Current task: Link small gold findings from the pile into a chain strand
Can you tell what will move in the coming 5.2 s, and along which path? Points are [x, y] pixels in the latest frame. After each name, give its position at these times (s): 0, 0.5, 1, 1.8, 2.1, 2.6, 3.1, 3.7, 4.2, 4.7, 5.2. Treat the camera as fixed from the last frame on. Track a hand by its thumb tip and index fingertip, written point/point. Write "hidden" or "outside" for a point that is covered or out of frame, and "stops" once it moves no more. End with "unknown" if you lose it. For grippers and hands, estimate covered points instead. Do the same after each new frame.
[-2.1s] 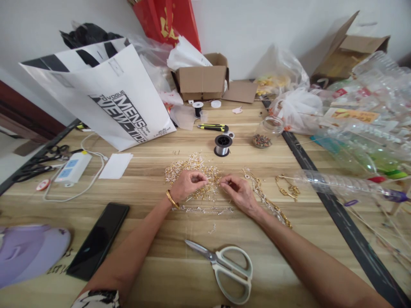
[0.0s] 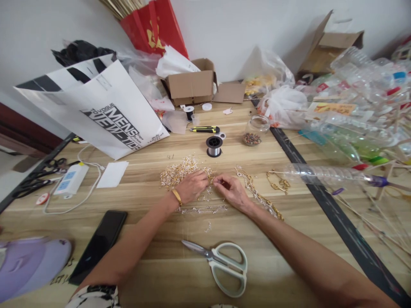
left hand: [209, 186]/[206, 189] [208, 185]/[206, 188] [198, 182]/[200, 183] [209, 183]/[207, 182] [210, 184]/[209, 184] stops

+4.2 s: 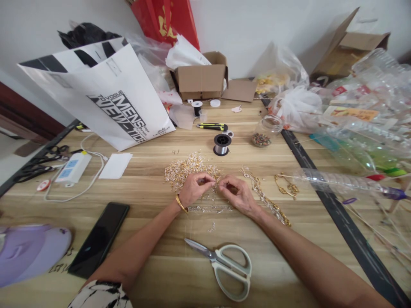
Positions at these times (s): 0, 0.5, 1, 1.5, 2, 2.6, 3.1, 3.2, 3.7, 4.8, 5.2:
right hand: [220, 187]/[220, 191] [220, 187]/[220, 190] [220, 187]/[220, 190] [221, 185]/[220, 188] [220, 185]/[219, 185] [220, 186]/[219, 187] [224, 181]/[221, 184] [225, 180]/[222, 183] [222, 185]/[221, 184] stops

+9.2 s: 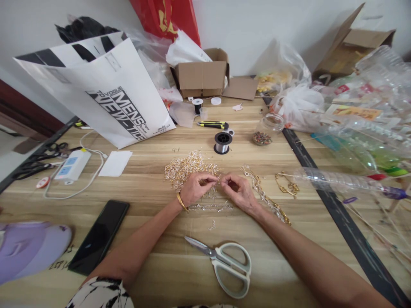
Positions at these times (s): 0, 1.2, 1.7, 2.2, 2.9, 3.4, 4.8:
right hand: [222, 184]/[222, 187] [221, 183]/[221, 185] [220, 184]/[220, 185] [220, 187]/[218, 183] [234, 174]/[229, 179] [225, 181]/[224, 182] [221, 184]/[219, 186]

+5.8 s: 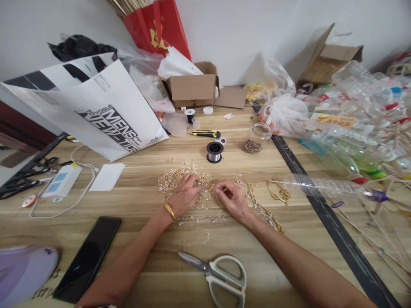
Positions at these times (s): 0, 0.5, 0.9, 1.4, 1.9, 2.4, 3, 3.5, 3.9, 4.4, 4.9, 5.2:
left hand: [201, 190]/[208, 188] [203, 191]/[209, 187] [201, 192]/[208, 187] [208, 195]/[212, 183] [206, 197]/[211, 187] [195, 186]/[198, 186] [194, 190]/[193, 192] [199, 188]/[196, 192] [195, 185]/[195, 187] stops

